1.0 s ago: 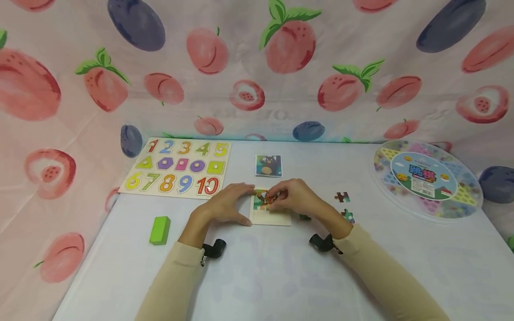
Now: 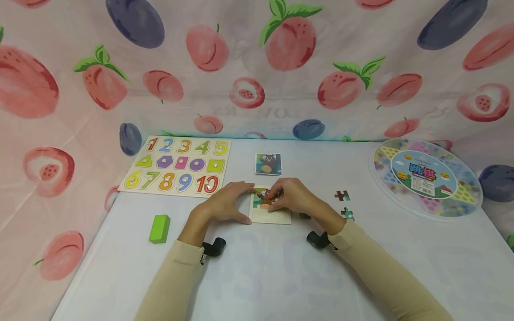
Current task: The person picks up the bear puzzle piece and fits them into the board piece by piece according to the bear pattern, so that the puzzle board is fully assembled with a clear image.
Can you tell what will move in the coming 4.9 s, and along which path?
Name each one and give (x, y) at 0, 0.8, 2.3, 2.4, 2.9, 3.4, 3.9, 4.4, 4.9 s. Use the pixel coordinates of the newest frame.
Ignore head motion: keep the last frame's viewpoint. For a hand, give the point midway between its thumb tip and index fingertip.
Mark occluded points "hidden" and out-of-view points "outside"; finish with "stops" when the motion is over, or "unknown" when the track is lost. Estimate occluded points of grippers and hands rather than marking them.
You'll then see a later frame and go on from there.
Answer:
right hand: (269, 205) (271, 205) (328, 180) (336, 181) (342, 193) (344, 196) (345, 198) (345, 197) (341, 189)

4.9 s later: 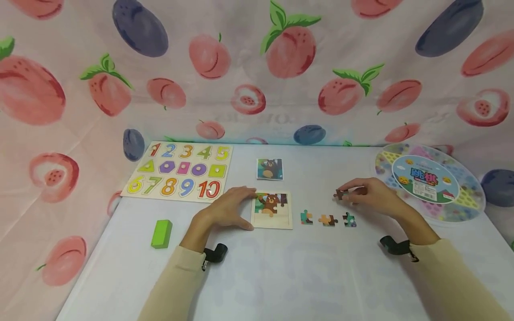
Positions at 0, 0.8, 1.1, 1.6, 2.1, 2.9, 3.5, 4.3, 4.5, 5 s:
dark brown puzzle piece: (340, 193) (304, 200) (291, 200) (283, 203) (282, 205) stops
right hand: (342, 194) (306, 201) (295, 203) (284, 205) (284, 209) (284, 211) (285, 212) (280, 209) stops

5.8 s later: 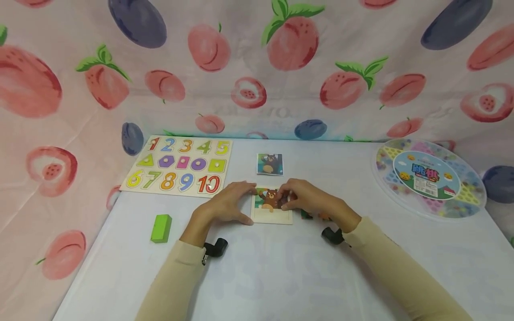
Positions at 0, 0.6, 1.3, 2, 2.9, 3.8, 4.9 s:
teal and tan corner puzzle piece: (306, 214) (306, 214) (306, 214) (306, 212) (304, 203) (270, 210) (260, 212)
right hand: (281, 204) (287, 202) (307, 211) (305, 214) (304, 204) (270, 213) (261, 215)

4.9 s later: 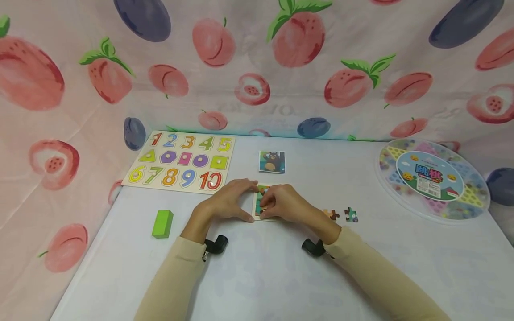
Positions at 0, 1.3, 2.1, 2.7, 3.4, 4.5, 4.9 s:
tan and brown puzzle piece: (330, 215) (330, 215) (330, 215) (330, 215) (329, 215) (298, 204) (286, 204)
right hand: (262, 212) (267, 207) (320, 203) (332, 214) (331, 216) (303, 204) (290, 206)

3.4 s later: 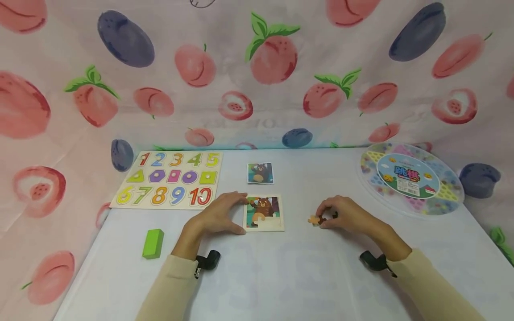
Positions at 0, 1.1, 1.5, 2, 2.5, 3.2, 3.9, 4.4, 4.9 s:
tan and brown puzzle piece: (317, 220) (287, 212) (275, 214) (264, 219) stops
right hand: (319, 222) (291, 212) (279, 215) (268, 220) (265, 222) (265, 226) (266, 224) (266, 224) (278, 220)

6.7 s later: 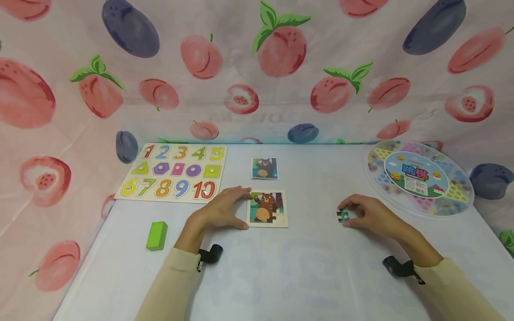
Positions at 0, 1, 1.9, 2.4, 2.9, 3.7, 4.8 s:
teal and purple corner puzzle piece: (343, 215) (343, 214) (302, 201) (281, 214) stops
right hand: (340, 216) (341, 216) (304, 205) (284, 216) (280, 220) (279, 220) (281, 216)

